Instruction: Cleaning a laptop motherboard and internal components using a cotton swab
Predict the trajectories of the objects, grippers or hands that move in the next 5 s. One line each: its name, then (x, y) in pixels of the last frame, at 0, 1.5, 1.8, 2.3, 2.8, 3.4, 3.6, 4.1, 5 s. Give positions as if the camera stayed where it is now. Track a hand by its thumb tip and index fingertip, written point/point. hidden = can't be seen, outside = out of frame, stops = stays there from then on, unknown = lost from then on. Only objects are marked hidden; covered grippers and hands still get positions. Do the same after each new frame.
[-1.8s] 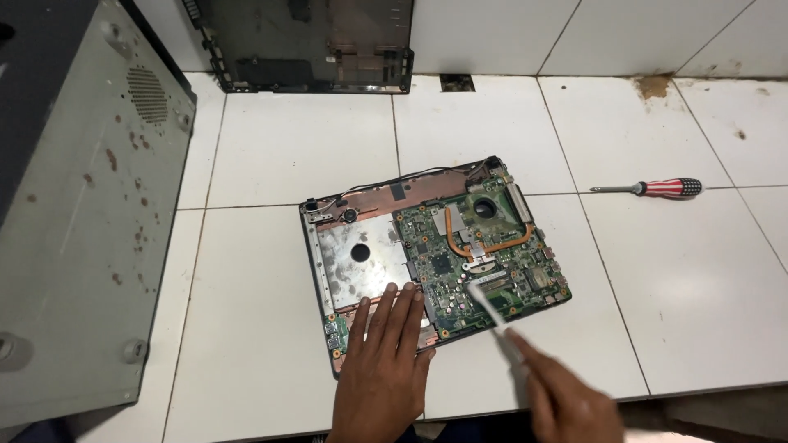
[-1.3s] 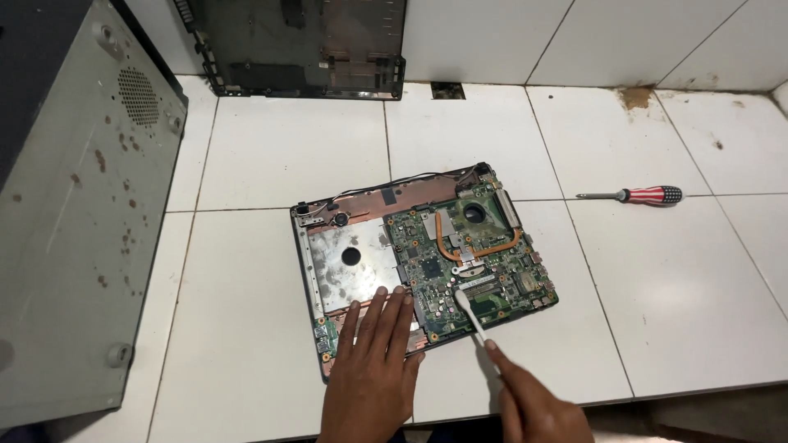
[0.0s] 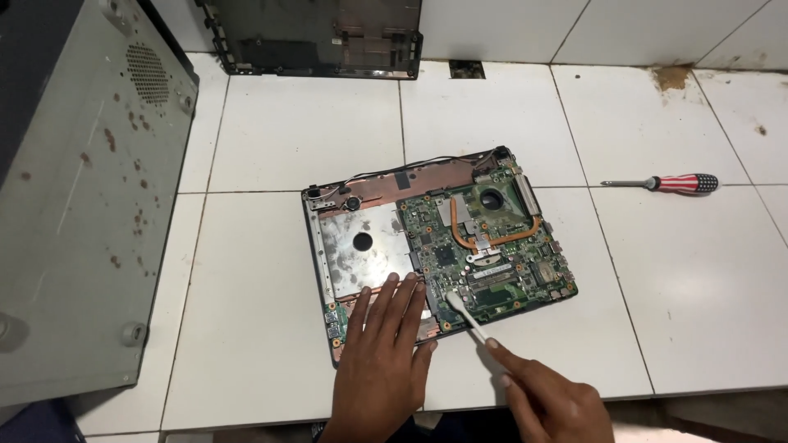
white and purple toothbrush: (490, 341) (523, 268) (526, 269) (541, 293) (518, 323) (497, 330) (544, 321) (600, 312) (621, 306)
right hand: (510, 381)/(491, 347) (527, 276)/(526, 267) (534, 277)/(528, 265) (551, 301)/(548, 292) (534, 332)/(529, 320) (502, 338)/(502, 330) (549, 327)/(549, 318) (607, 318)/(611, 307) (626, 309)/(629, 300)

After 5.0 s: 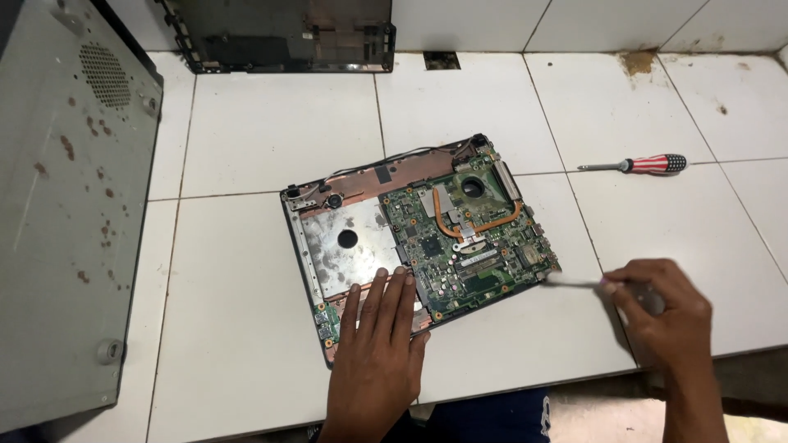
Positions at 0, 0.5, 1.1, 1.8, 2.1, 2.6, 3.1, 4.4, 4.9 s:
white and purple toothbrush: (603, 283) (530, 302) (575, 294) (624, 264) (606, 253) (583, 231) (562, 256) (522, 282) (538, 349)
left hand: (429, 331)/(412, 279) (427, 329)/(412, 279) (427, 330)/(411, 280) (429, 330)/(413, 281) (429, 332)/(413, 279) (431, 334)/(412, 281) (428, 331)/(412, 279) (429, 332)/(414, 280) (367, 210)/(359, 168)
right hand: (608, 286)/(611, 277) (537, 307)/(540, 300) (581, 292)/(579, 292) (637, 265)/(639, 263) (617, 259)/(619, 251) (592, 239)/(594, 234) (574, 263)/(578, 255) (531, 311)/(527, 279) (543, 374)/(541, 346)

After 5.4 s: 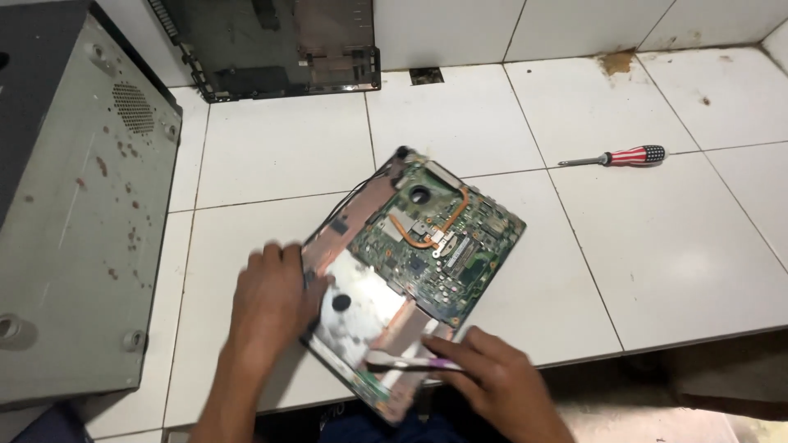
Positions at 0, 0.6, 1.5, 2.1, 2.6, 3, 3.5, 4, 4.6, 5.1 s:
opened laptop with exposed motherboard: (409, 277) (446, 251) stops
white and purple toothbrush: (428, 364) (541, 254) (481, 287) (432, 314) (518, 280) (457, 286) (410, 253) (408, 263) (420, 264) (493, 290)
left hand: (329, 279)/(297, 260) (421, 352)/(391, 319) (376, 168)/(367, 160) (363, 164)/(369, 159) stops
right hand: (440, 373)/(428, 340) (565, 289)/(555, 251) (490, 319)/(482, 286) (443, 345)/(437, 312) (531, 315)/(531, 277) (468, 324)/(456, 286) (415, 296)/(411, 257) (412, 315)/(410, 263) (419, 317)/(422, 262) (546, 345)/(500, 288)

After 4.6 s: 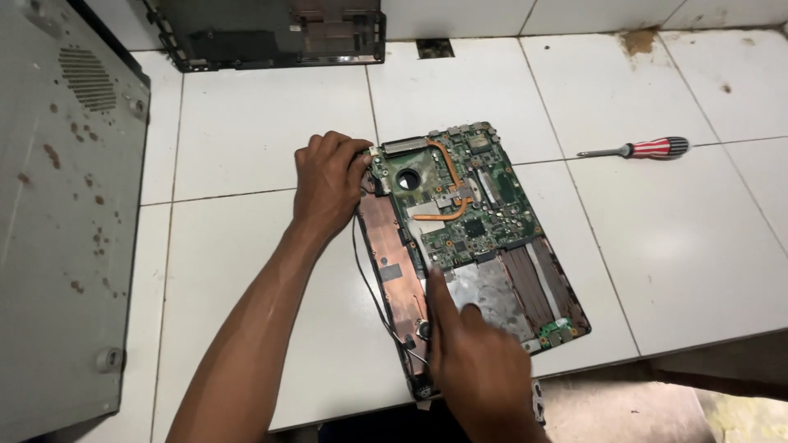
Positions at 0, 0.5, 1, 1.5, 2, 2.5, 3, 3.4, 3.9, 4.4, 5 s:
opened laptop with exposed motherboard: (462, 255) (462, 255) (462, 255) (462, 255) (462, 255) (446, 245) (463, 252) (470, 266) (450, 256) stops
white and purple toothbrush: (432, 269) (510, 298) (472, 292) (544, 266) (532, 326) (527, 401) (521, 306) (517, 327) (531, 324) (497, 299) (513, 290)
left hand: (365, 156)/(370, 146) (363, 158)/(369, 149) (364, 156)/(370, 148) (362, 156)/(368, 148) (362, 155)/(367, 149) (313, 189)/(305, 195) (381, 182)/(371, 167) (408, 200)/(403, 181) (380, 184)/(382, 175) stops
right hand: (431, 328)/(435, 268) (565, 358)/(520, 297) (490, 299)/(477, 284) (564, 279)/(553, 256) (546, 341)/(557, 336) (518, 369)/(521, 336) (554, 329)/(546, 292) (536, 363)/(528, 333) (570, 345)/(553, 324) (549, 321)/(520, 292) (560, 302)/(533, 281)

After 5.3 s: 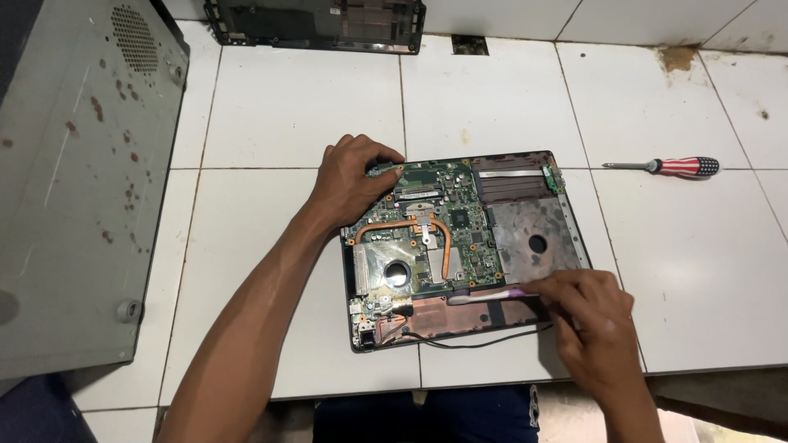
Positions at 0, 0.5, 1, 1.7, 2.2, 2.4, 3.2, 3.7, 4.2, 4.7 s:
white and purple toothbrush: (508, 294) (514, 287) (509, 291) (502, 297) (497, 298) (446, 314) (405, 287) (455, 286) (486, 337) (479, 319)
right hand: (557, 310)/(527, 288) (549, 300)/(529, 282) (553, 307)/(526, 282) (551, 320)/(525, 289) (548, 328)/(513, 290) (499, 332)/(466, 304) (456, 312)/(416, 277) (506, 334)/(462, 288) (492, 383)/(488, 344) (479, 363)/(481, 320)

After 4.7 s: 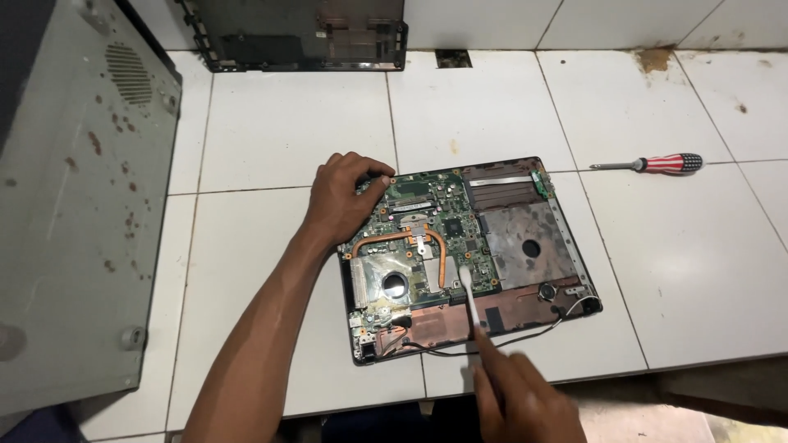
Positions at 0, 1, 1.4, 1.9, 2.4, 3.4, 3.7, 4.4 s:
white and purple toothbrush: (477, 326) (466, 278) (461, 257) (454, 245) (417, 258) (444, 234) (458, 236) (459, 224)
right hand: (480, 370)/(478, 328) (469, 318)/(468, 280) (466, 292)/(463, 262) (456, 275)/(448, 251) (420, 295)/(418, 262) (448, 267)/(444, 236) (458, 271)/(456, 241) (462, 253)/(458, 227)

